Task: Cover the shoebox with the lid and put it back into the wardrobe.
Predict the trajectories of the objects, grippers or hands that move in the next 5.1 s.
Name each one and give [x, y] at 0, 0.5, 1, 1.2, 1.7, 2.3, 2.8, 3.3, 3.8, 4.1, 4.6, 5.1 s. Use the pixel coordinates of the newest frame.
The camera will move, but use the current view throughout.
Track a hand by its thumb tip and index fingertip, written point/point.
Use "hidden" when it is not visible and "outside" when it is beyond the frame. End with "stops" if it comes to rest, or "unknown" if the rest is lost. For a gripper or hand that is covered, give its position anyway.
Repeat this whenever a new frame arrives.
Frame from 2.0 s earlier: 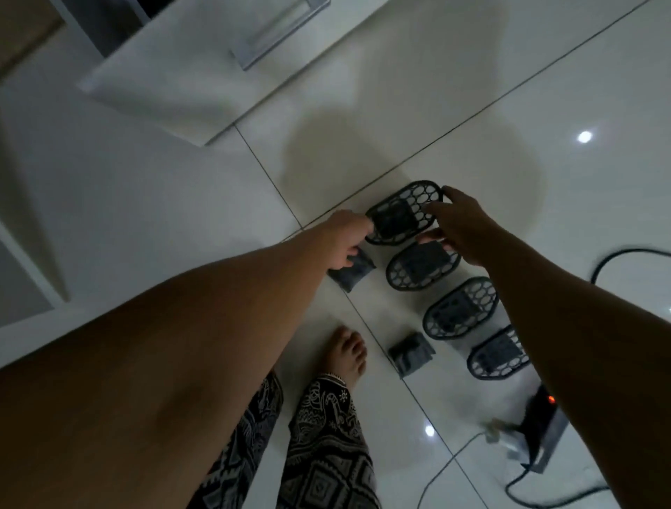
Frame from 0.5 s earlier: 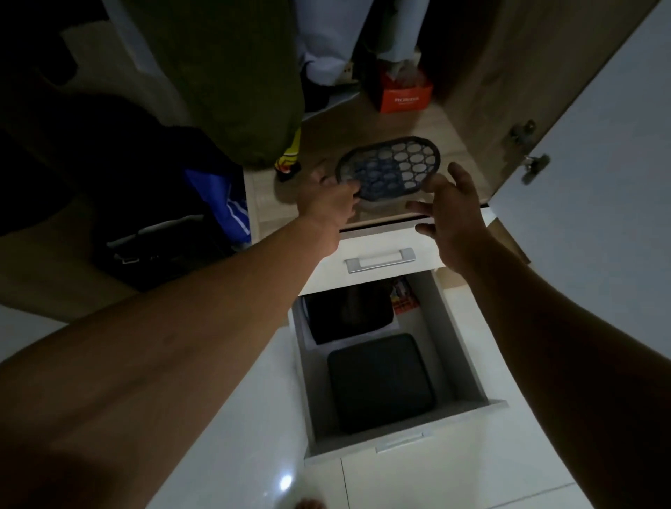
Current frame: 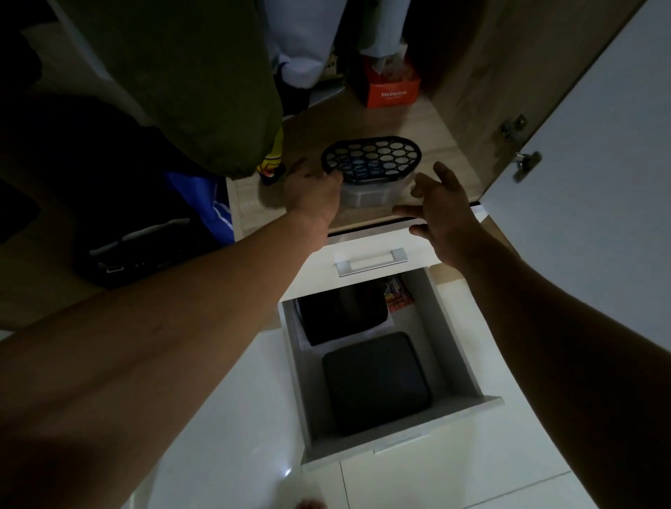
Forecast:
left hand: [342, 177]/[329, 162] [387, 334]/[365, 333] outside outside outside outside unknown
right hand: [416, 188]/[434, 167] [517, 376]/[519, 336] outside outside outside outside unknown

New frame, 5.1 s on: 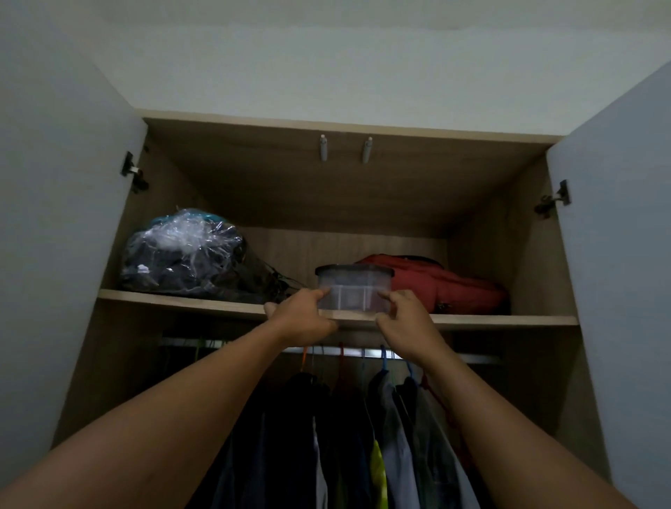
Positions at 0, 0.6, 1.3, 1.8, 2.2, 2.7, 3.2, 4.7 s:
left hand: [337, 321]/[328, 284] [348, 351]/[328, 298] outside unknown
right hand: [379, 313]/[378, 286] [375, 327]/[373, 313] outside unknown

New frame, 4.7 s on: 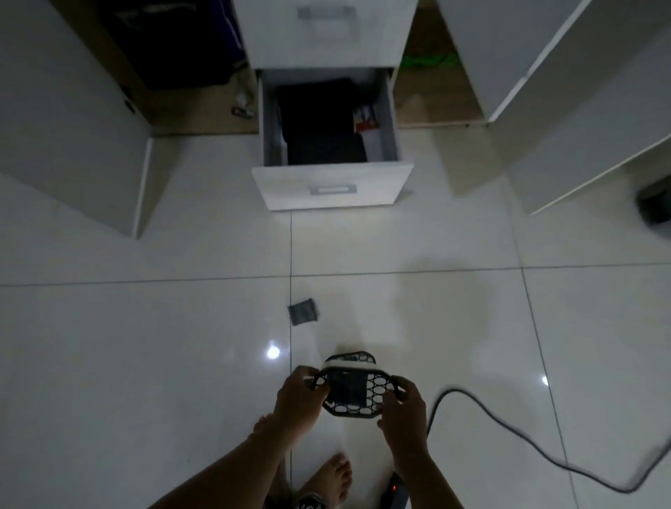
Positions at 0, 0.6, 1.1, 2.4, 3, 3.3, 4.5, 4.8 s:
clear box with black honeycomb lid: [354, 389] [410, 372] outside hidden hidden hidden hidden hidden
left hand: [326, 381]/[321, 374] [334, 334]/[318, 318] [615, 34]/[519, 81] unknown
right hand: [385, 396]/[385, 379] [528, 410]/[513, 363] unknown

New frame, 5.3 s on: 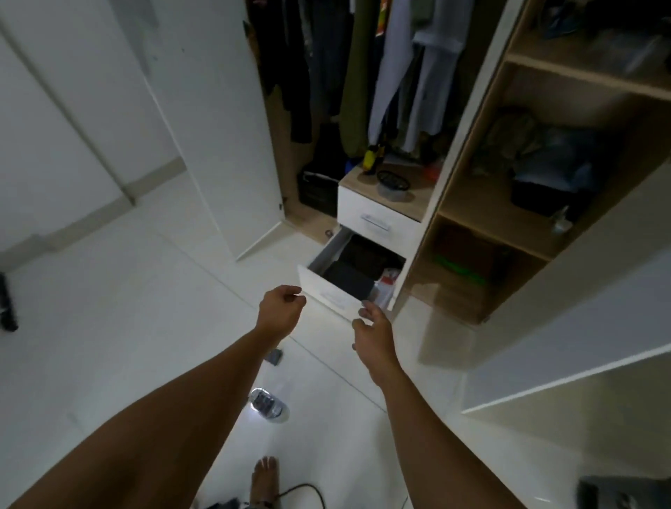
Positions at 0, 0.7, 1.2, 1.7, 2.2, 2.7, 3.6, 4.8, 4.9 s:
clear box with black honeycomb lid: [266, 404] [266, 404] [266, 404] [276, 398] [341, 382] [443, 355] [508, 224] [511, 217] [511, 217]
left hand: [302, 300]/[301, 290] [244, 367]/[245, 368] [254, 391]/[249, 389] [267, 388]/[264, 384] [331, 366]/[330, 366] [433, 345]/[428, 338] [491, 221]/[493, 219] [473, 281]/[464, 276] [453, 306]/[446, 302]
right hand: [355, 322]/[358, 303] [271, 387]/[275, 377] [273, 402]/[282, 400] [287, 399]/[292, 396] [351, 389]/[358, 382] [458, 367]/[467, 355] [524, 235]/[526, 229] unknown

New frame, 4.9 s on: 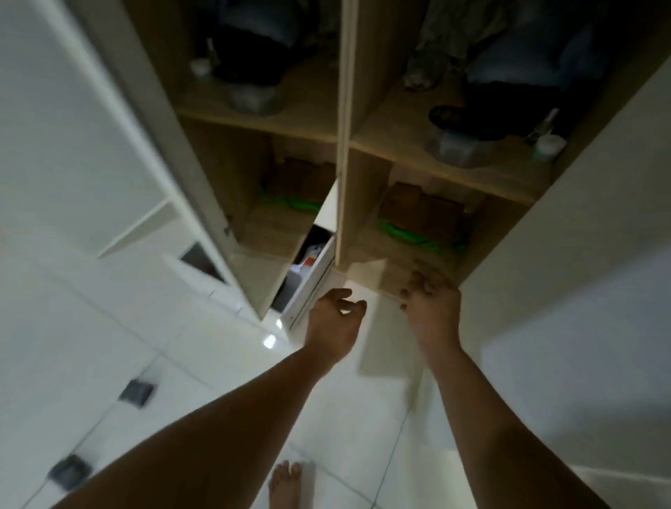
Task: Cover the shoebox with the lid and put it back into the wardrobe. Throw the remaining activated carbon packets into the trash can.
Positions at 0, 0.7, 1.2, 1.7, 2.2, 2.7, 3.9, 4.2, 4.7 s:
dark gray carbon packet: [137, 392] [137, 392] [137, 392] [137, 392] [133, 395] [102, 406] outside outside hidden
dark gray carbon packet: [70, 472] [70, 472] [70, 472] [70, 472] [71, 471] [56, 450] outside outside outside
left hand: [364, 304]/[355, 296] [50, 442]/[48, 439] [8, 460]/[10, 455] [59, 477]/[48, 489] [68, 473]/[63, 477] [53, 448]/[55, 445] outside outside outside
right hand: [411, 278]/[410, 266] [131, 389]/[116, 375] [68, 390]/[64, 384] [128, 387]/[136, 380] [127, 402]/[138, 391] [95, 408]/[100, 406] outside unknown

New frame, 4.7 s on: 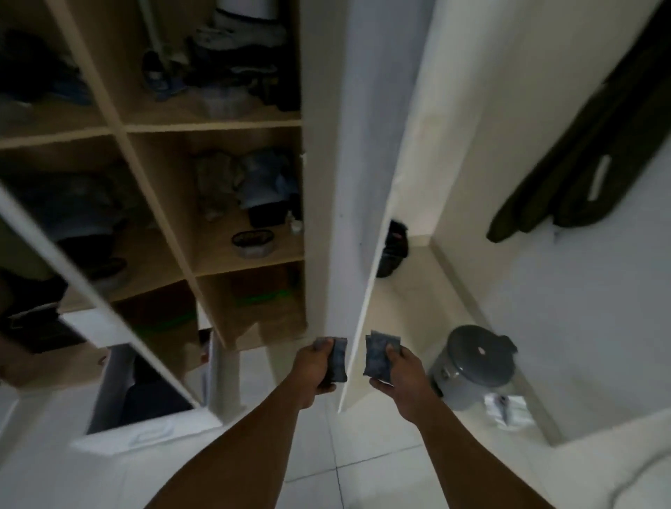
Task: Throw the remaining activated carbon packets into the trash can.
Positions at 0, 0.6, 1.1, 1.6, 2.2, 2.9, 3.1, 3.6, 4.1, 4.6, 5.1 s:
dark gray carbon packet: [382, 356] [514, 353] [562, 318] [587, 308] [563, 336] [526, 348] [521, 343] hidden hidden hidden hidden
dark gray carbon packet: [333, 359] [458, 324] [513, 298] [533, 280] [521, 293] [488, 309] [483, 313] [495, 316] [513, 315] hidden hidden
left hand: [329, 340]/[333, 350] [463, 323]/[457, 316] [514, 299]/[510, 293] [536, 280]/[531, 277] [525, 294]/[520, 289] [489, 307]/[486, 305] [484, 313]/[483, 309] [496, 317]/[493, 316] [516, 315]/[508, 313] [516, 310]/[510, 309] [483, 309]/[482, 305]
right hand: [388, 346]/[381, 343] [514, 356]/[519, 347] [561, 321]/[562, 318] [589, 314]/[593, 310] [565, 340]/[569, 337] [529, 353]/[525, 348] [522, 347]/[518, 344] [538, 334]/[543, 336] [557, 351]/[561, 356] [557, 334]/[559, 336] [524, 328]/[526, 325]

